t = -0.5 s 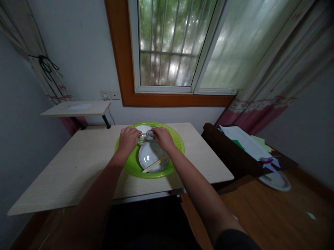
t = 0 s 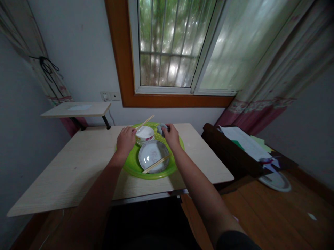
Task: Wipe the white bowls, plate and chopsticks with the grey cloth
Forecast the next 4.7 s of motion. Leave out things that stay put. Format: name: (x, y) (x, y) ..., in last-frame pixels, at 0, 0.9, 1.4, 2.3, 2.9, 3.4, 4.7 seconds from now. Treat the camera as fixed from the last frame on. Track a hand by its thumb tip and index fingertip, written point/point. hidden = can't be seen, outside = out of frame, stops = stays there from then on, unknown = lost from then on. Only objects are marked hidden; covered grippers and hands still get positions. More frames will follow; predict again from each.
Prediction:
grey cloth: (162, 129) (152, 133) (148, 137) (160, 131) (165, 126) (162, 130) (151, 131)
pair of wooden chopsticks: (143, 124) (150, 135) (146, 133) (144, 132) (144, 131) (147, 131) (148, 130)
left hand: (135, 131)/(136, 132) (146, 140)/(147, 140) (141, 133)/(143, 126) (137, 131)/(137, 131) (139, 133)/(140, 133) (143, 136)/(145, 129) (140, 136)/(145, 134)
right hand: (163, 127)/(164, 126) (153, 133)/(155, 128) (151, 139)/(147, 134) (158, 133)/(158, 129) (164, 126)/(164, 125) (161, 127)/(160, 130) (157, 130)/(157, 127)

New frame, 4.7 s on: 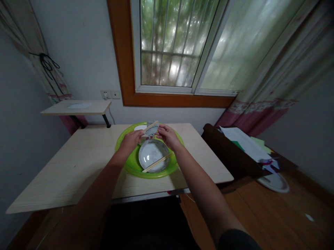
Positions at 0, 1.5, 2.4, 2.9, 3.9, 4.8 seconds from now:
grey cloth: (151, 130) (158, 131) (155, 130) (156, 130) (147, 140) (148, 138)
pair of wooden chopsticks: (148, 129) (156, 134) (153, 125) (158, 131) (147, 136) (146, 137)
left hand: (140, 135)/(145, 133) (147, 141)/(146, 145) (144, 136)/(144, 141) (147, 138)/(146, 143) (144, 135)/(145, 136) (142, 135)/(143, 138)
right hand: (157, 129)/(157, 127) (158, 128)/(163, 124) (160, 129)/(161, 124) (161, 126)/(162, 125) (148, 141)/(147, 136) (150, 139)/(149, 135)

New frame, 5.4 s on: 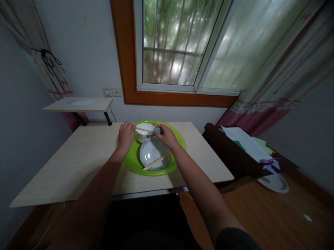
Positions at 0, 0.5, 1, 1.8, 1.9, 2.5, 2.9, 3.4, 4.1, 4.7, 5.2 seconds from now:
grey cloth: (157, 131) (153, 134) (158, 132) (159, 132) (159, 132) (153, 134) (158, 130) (160, 131) (154, 132) (151, 136) (148, 137)
left hand: (134, 127)/(136, 129) (142, 132)/(143, 135) (135, 129)/(137, 131) (134, 128)/(136, 130) (133, 128)/(136, 130) (138, 130)/(140, 132) (132, 128)/(135, 130) (134, 128)/(137, 130) (134, 128)/(137, 130) (141, 131)/(142, 133) (143, 133)/(144, 134)
right hand: (154, 133)/(155, 129) (153, 136)/(152, 132) (157, 135)/(156, 130) (157, 134)/(156, 129) (158, 133)/(157, 129) (153, 136)/(151, 132) (157, 136)/(160, 126) (158, 132)/(158, 130) (156, 131)/(153, 128) (154, 136)/(153, 134) (151, 137)/(150, 136)

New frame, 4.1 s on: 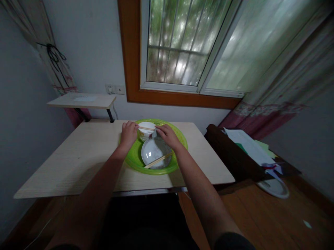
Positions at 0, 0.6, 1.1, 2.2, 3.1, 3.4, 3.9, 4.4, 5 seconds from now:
grey cloth: (157, 131) (153, 135) (150, 136) (154, 134) (161, 129) (162, 130) (159, 131) (165, 133) (155, 139)
left hand: (136, 126)/(139, 128) (143, 130)/(144, 132) (145, 131)/(146, 132) (145, 132)/(145, 133) (138, 127)/(140, 129) (139, 127)/(141, 129) (139, 126)/(140, 128) (136, 125)/(138, 128) (144, 130)/(143, 132)
right hand: (158, 130)/(156, 127) (156, 135)/(155, 133) (153, 136)/(152, 135) (156, 134)/(155, 133) (163, 128)/(162, 128) (162, 128)/(163, 128) (160, 128)/(161, 129) (168, 124)/(168, 125) (160, 128)/(157, 133)

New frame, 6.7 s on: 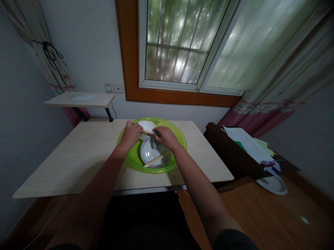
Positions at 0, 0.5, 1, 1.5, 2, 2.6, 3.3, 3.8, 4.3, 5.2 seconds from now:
pair of wooden chopsticks: (151, 133) (151, 132) (150, 132) (150, 130) (146, 127) (149, 130) (152, 133) (150, 130) (159, 134) (158, 135)
left hand: (143, 130)/(144, 132) (143, 131)/(144, 132) (144, 130)/(144, 130) (143, 129)/(142, 129) (139, 126)/(137, 126) (141, 128)/(141, 129) (145, 130)/(146, 132) (144, 129)/(145, 130) (147, 133)/(147, 134) (149, 134)/(148, 134)
right hand: (155, 135)/(152, 131) (156, 136)/(153, 133) (155, 135)/(153, 133) (156, 133)/(154, 132) (160, 130)/(161, 128) (158, 132)/(158, 131) (151, 135)/(151, 132) (154, 133)/(154, 131) (150, 136)/(150, 133) (151, 136)/(150, 134)

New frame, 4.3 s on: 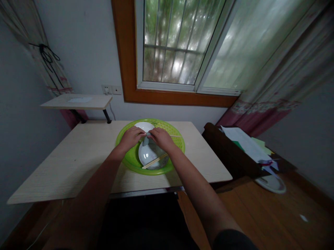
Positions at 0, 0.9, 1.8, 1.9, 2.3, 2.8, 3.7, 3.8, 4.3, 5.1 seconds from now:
grey cloth: (147, 139) (147, 139) (148, 140) (148, 140) (151, 136) (149, 139) (153, 135) (153, 135) (157, 134) (154, 137)
pair of wooden chopsticks: (157, 135) (156, 136) (155, 135) (155, 135) (145, 129) (147, 134) (149, 126) (151, 126) (152, 129) (151, 133)
left hand: (145, 135)/(145, 135) (146, 135)/(146, 136) (145, 134)/(144, 135) (146, 135)/(145, 136) (137, 127)/(138, 129) (143, 133)/(143, 134) (139, 129)/(140, 130) (141, 130)/(141, 131) (144, 134)/(145, 134) (145, 139)/(147, 138)
right hand: (148, 137)/(148, 135) (149, 137)/(148, 136) (150, 137)/(150, 136) (149, 137)/(149, 137) (153, 133)/(153, 132) (151, 136)/(150, 135) (156, 131)/(154, 128) (156, 131)/(154, 127) (159, 127)/(157, 127) (157, 130)/(157, 132)

